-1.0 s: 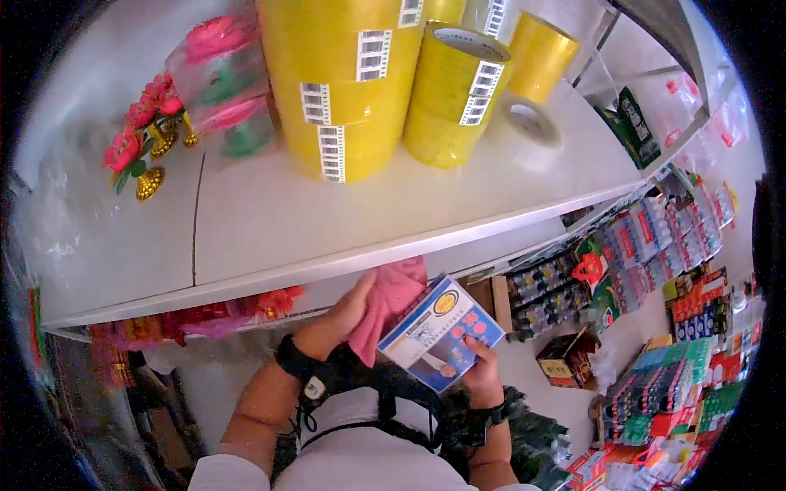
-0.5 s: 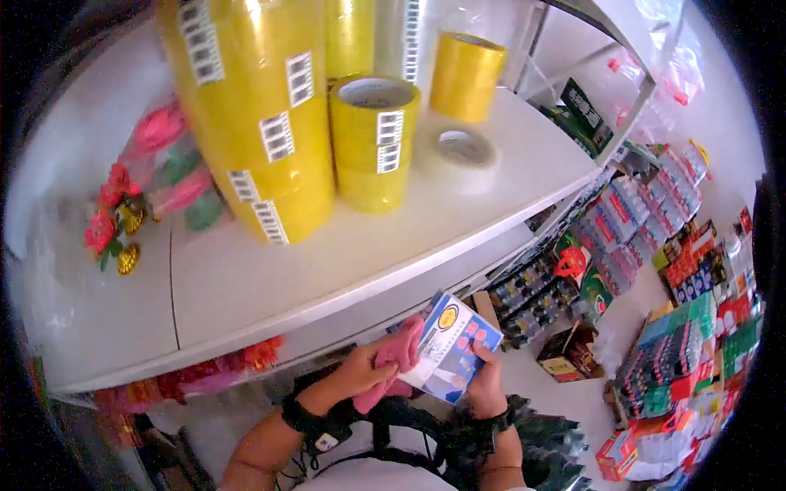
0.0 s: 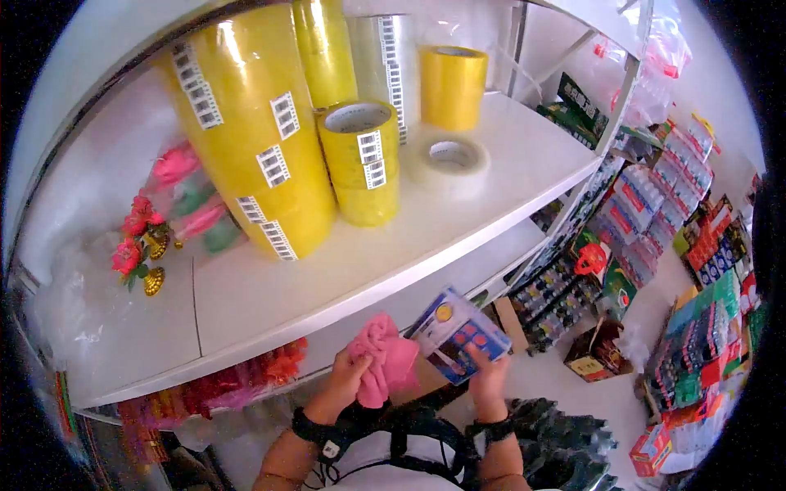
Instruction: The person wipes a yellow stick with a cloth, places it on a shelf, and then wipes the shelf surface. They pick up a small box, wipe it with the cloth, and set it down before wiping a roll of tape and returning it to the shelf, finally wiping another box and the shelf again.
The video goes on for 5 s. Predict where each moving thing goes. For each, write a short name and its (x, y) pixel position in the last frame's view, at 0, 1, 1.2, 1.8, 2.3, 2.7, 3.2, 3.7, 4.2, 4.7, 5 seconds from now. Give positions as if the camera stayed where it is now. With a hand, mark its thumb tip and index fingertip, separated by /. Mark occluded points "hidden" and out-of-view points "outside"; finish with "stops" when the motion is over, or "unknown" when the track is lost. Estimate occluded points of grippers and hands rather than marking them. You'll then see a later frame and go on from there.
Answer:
pink cloth: (383, 356) (373, 350) (383, 354) (415, 361) (372, 362) (407, 358) (373, 349) (375, 363) (360, 363) (388, 348) (395, 384)
blue and white box: (458, 335) (462, 356) (447, 358) (428, 335) (437, 341) (430, 331) (423, 350) (421, 340) (421, 371) (431, 342) (452, 328)
left hand: (364, 354)/(368, 340) (371, 352)/(372, 334) (377, 360)/(379, 337) (444, 396)/(446, 368) (339, 352)/(367, 338) (419, 391)/(413, 357) (368, 346)/(376, 326) (397, 368)/(382, 336) (363, 356)/(368, 334) (389, 356)/(401, 367) (379, 369)/(389, 361)
right hand: (472, 344)/(478, 332) (487, 369)/(493, 356) (494, 357)/(476, 346) (484, 348)/(448, 335) (468, 348)/(459, 335) (449, 348)/(439, 338) (441, 364)/(439, 348) (464, 364)/(441, 344) (452, 385)/(441, 364) (437, 369)/(436, 351) (462, 353)/(459, 336)

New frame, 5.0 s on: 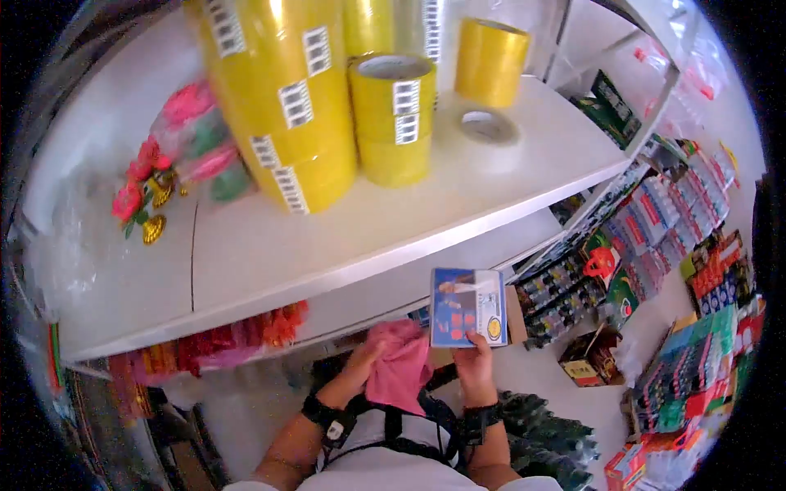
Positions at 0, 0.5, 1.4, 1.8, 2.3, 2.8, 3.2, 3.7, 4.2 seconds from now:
pink cloth: (399, 361) (371, 398) (325, 388) (323, 385) (323, 386) (324, 392) (334, 386) (367, 352) (431, 332)
blue and white box: (468, 308) (403, 363) (389, 329) (392, 330) (398, 326) (398, 326) (398, 326) (398, 326) hidden
blue and white box: hidden (439, 312) (439, 312) (439, 312) (439, 312) (441, 313) (454, 313) (467, 334) (412, 317)
left hand: (385, 343)/(395, 335) (380, 363)/(381, 354) (310, 366)/(318, 365) (301, 359)/(316, 361) (305, 362)/(317, 365) (306, 366)/(318, 368) (318, 365)/(329, 367) (344, 332)/(360, 331) (454, 356)/(458, 329)
right hand: (473, 336)/(471, 318) (431, 366)/(423, 352) (401, 329)/(403, 326) (411, 326)/(419, 332) (420, 317)/(427, 320) (419, 325)/(422, 321) (447, 322)/(453, 313) (481, 359)/(476, 342) (434, 367)/(436, 332)

